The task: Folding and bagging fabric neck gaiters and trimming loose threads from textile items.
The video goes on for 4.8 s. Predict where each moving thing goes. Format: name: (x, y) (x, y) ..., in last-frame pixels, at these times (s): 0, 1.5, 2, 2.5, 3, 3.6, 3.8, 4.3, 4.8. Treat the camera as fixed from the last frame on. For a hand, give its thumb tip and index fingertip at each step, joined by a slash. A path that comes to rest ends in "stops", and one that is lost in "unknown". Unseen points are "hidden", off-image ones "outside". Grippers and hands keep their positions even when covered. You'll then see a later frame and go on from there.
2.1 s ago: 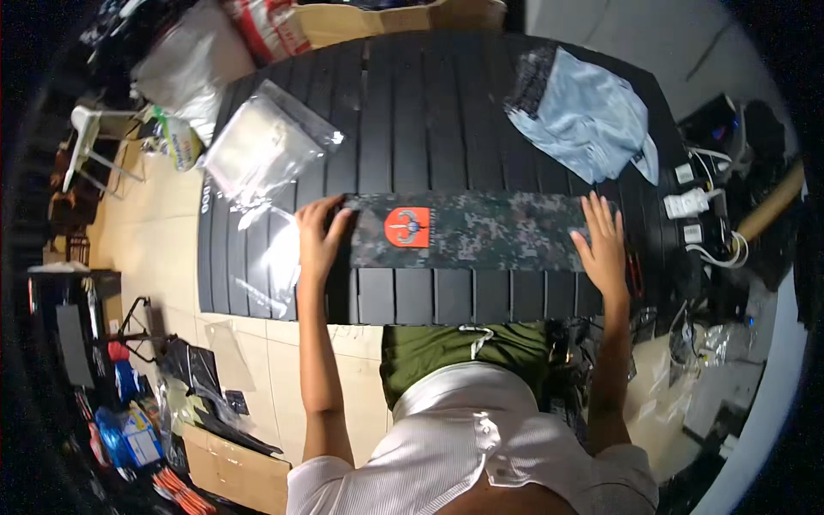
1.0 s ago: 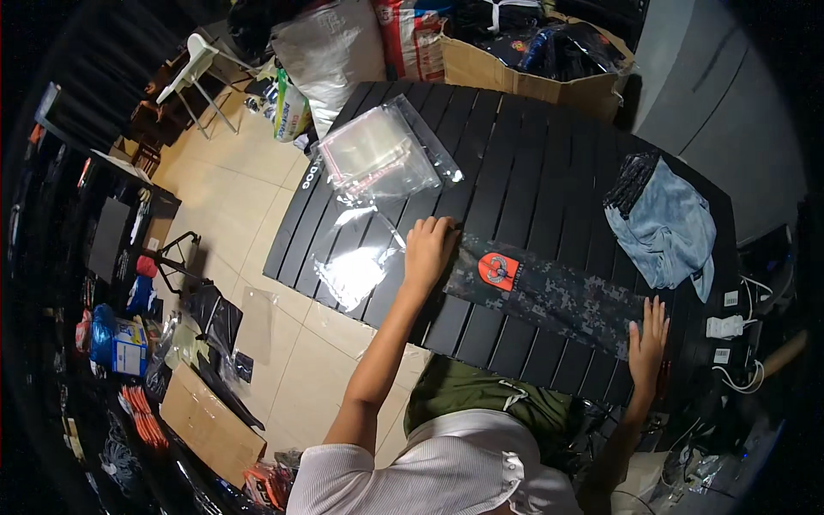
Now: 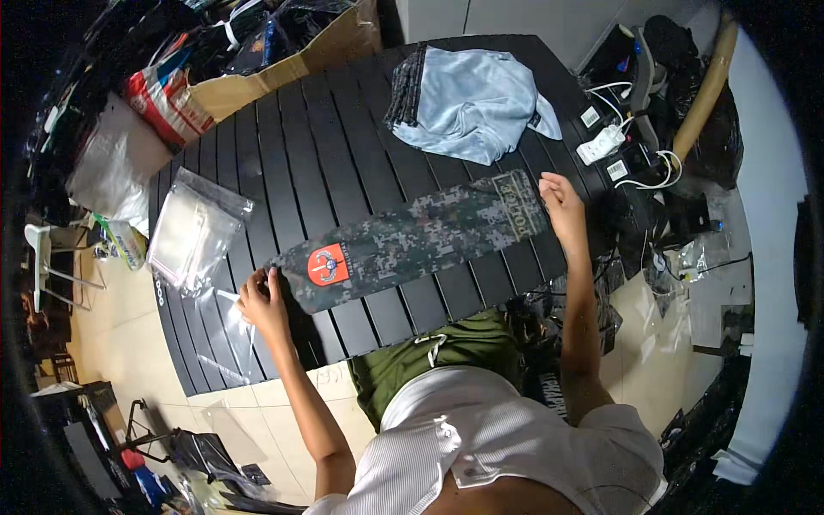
camouflage neck gaiter: (415, 241) (395, 247) (393, 227) (389, 205) (387, 243) (365, 240) (374, 241) (354, 153) (403, 274)
left hand: (269, 274)/(261, 274) (271, 269)/(264, 263) (226, 282)/(223, 270) (163, 296)/(155, 279) (155, 318)/(144, 296) (143, 329)/(137, 318) (140, 318)/(136, 306) (147, 263)/(146, 257) (260, 353)/(254, 348)
right hand: (543, 185)/(542, 176) (516, 168)/(510, 163) (550, 153)/(544, 142) (596, 134)/(597, 115) (619, 128)/(625, 105) (606, 136)/(595, 125) (617, 133)/(605, 127) (602, 92)/(592, 82) (568, 224)/(562, 219)

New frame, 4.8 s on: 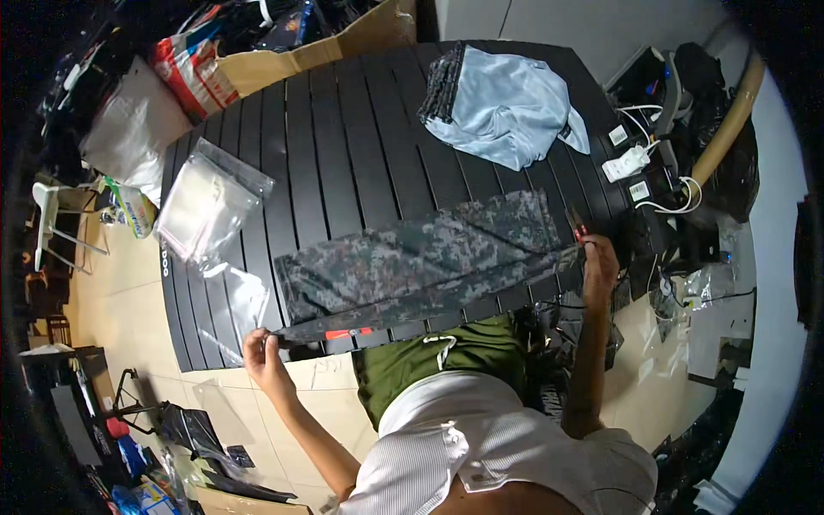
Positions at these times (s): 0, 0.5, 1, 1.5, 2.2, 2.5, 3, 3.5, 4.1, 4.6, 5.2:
camouflage neck gaiter: (425, 270) (428, 257) (426, 256) (420, 259) (426, 256) (429, 253) (416, 253) (391, 256) (423, 266) stops
left hand: (267, 334)/(262, 329) (275, 266)/(266, 257) (275, 268)/(269, 257) (280, 276)/(271, 259) (309, 278)/(292, 253) (408, 256)/(403, 230) (520, 193)/(526, 198) (240, 299)/(244, 264) (271, 299)/(263, 283) (293, 283)/(286, 275) (271, 300)/(271, 293)
right hand: (589, 240)/(584, 235) (551, 196)/(555, 186) (549, 194)/(555, 194) (549, 199)/(550, 193) (547, 218)/(556, 209) (533, 229)/(552, 224) (514, 299)/(507, 288) (562, 219)/(529, 200) (585, 229)/(584, 214) (546, 202)/(550, 195) (575, 212)/(578, 205)

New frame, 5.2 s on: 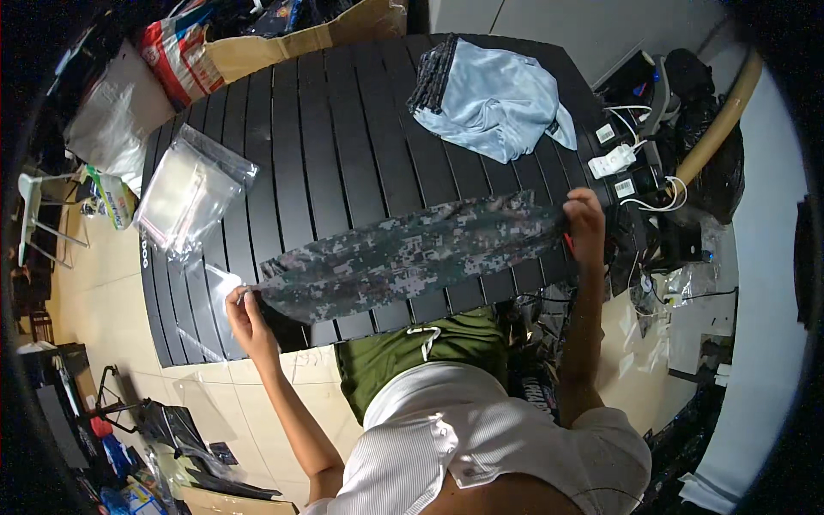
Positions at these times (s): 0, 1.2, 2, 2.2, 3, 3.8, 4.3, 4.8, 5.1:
camouflage neck gaiter: (412, 255) (398, 257) (383, 258) (368, 263) (343, 268) (335, 270) (341, 285) (332, 282) (332, 264)
left hand: (251, 290)/(251, 283) (302, 275)/(279, 249) (419, 243)/(439, 231) (427, 227)/(437, 232) (280, 278)/(288, 267) (320, 275)/(315, 255) (381, 358)/(379, 330) (308, 317)/(305, 307) (277, 264)/(276, 265)
right hand: (561, 205)/(564, 198) (497, 228)/(500, 196) (503, 222)/(521, 217) (428, 296)/(429, 265) (464, 319)/(447, 289) (397, 285)/(386, 254) (425, 330)/(399, 310) (345, 274)/(339, 263) (313, 228)/(319, 219)

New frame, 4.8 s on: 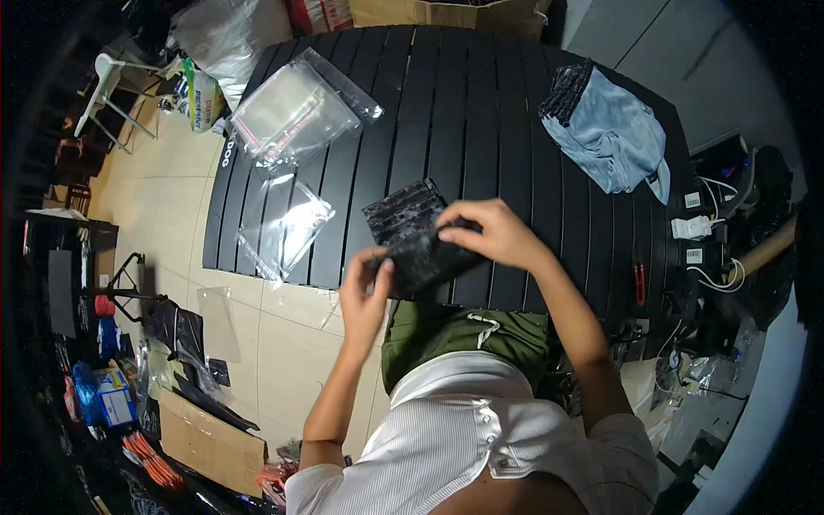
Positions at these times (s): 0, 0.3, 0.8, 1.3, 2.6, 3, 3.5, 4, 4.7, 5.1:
camouflage neck gaiter: (418, 242) (417, 228) (417, 230) (457, 216) (481, 210) (483, 210) (536, 235) (537, 235) (551, 229) (551, 229)
clear plastic bag: (283, 229) (283, 229) (283, 229) (283, 229) (283, 229) (283, 229) (282, 230) (266, 249) (388, 223) (439, 212)
left hand: (386, 267)/(386, 256) (369, 207)/(365, 208) (375, 216)/(367, 200) (425, 203)/(427, 187) (436, 255)/(439, 249) (400, 237)/(403, 216) (256, 246)/(230, 249) (239, 284)/(227, 277) (391, 240)/(390, 218) (426, 242)/(440, 236)
right hand: (445, 236)/(441, 225) (418, 185)/(424, 179) (418, 202)/(423, 179) (482, 208)/(464, 177) (507, 260)/(504, 249) (501, 261)/(501, 250) (575, 250)/(574, 246) (568, 242)/(568, 237) (449, 297)/(424, 278) (462, 335)/(452, 287)

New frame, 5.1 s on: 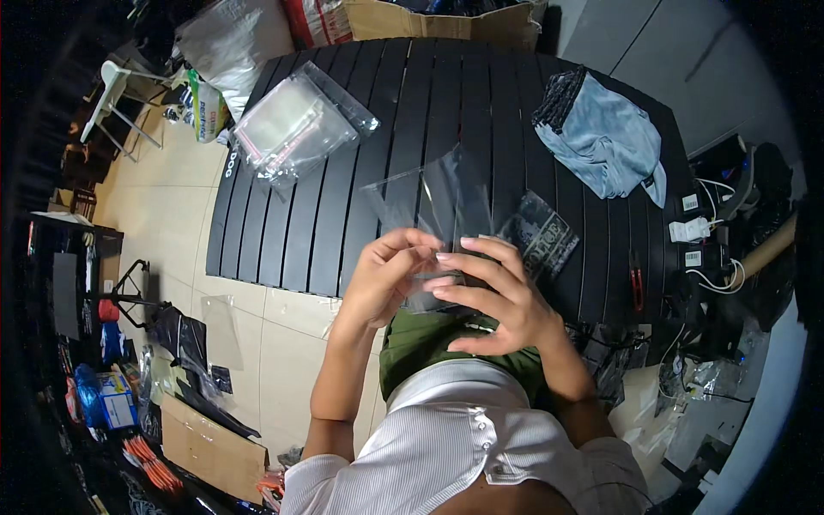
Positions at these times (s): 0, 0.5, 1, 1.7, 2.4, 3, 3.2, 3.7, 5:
camouflage neck gaiter: (541, 237) (541, 237) (541, 237) (541, 237) (541, 237) (541, 237) (541, 237) (541, 237) (537, 254)
clear plastic bag: (431, 219) (425, 246) (456, 247) (500, 216) (470, 183) (472, 215) (471, 220) (443, 203) (469, 182)
left hand: (419, 248)/(432, 242) (443, 253)/(428, 259) (472, 240)/(460, 244) (469, 199)/(474, 199) (468, 257)/(475, 251) (463, 275)/(471, 271) (460, 279)/(468, 274) (418, 237)/(434, 221) (479, 210)/(490, 184)
right hand: (455, 338)/(442, 290) (467, 320)/(470, 274) (474, 280)/(488, 223) (485, 259)/(494, 230) (445, 249)/(446, 207) (432, 252)/(424, 214) (430, 259)/(420, 222) (493, 271)/(494, 251) (559, 258)/(542, 247)

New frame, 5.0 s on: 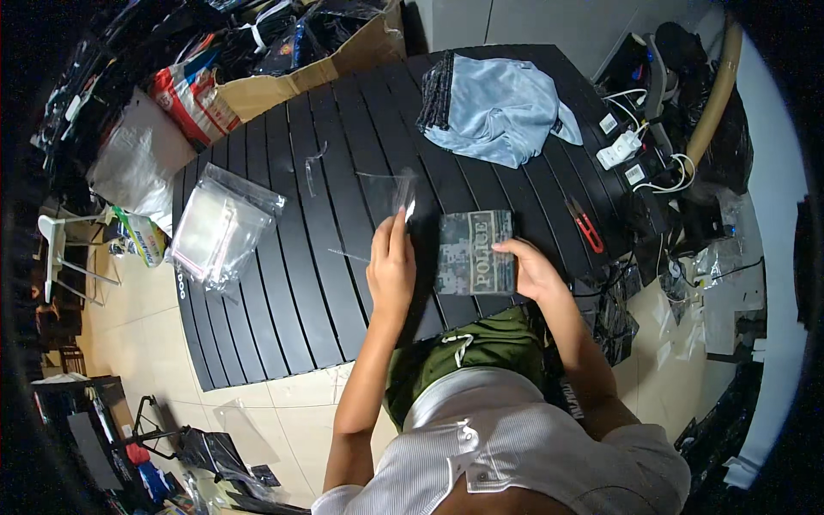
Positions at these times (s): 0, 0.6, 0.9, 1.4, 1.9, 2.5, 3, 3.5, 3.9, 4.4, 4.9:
camouflage neck gaiter: (475, 252) (464, 258) (463, 241) (455, 218) (439, 209) (429, 217) (430, 229) (421, 228) (422, 236) (431, 276) (468, 274)
clear plastic bag: (379, 221) (384, 220) (387, 223) (400, 210) (400, 200) (397, 195) (405, 207) (426, 232) (430, 243) (436, 285) (464, 267)
left hand: (403, 239)/(401, 212) (405, 260)/(417, 220) (410, 267)/(423, 225) (439, 270)/(440, 231) (450, 257)/(448, 216) (363, 249)/(377, 217) (398, 232)/(383, 206) (384, 245)/(407, 231) (395, 253)/(419, 237) (376, 270)/(419, 257) (360, 278)/(358, 263)
right hand: (499, 245)/(481, 242) (485, 249)/(458, 232) (485, 234)/(454, 209) (480, 224)/(456, 212) (468, 219)/(448, 212) (463, 234)/(450, 204) (459, 244)/(448, 224) (446, 254)/(437, 232) (460, 265)/(450, 237) (481, 271)/(481, 251) (497, 216)/(499, 198)

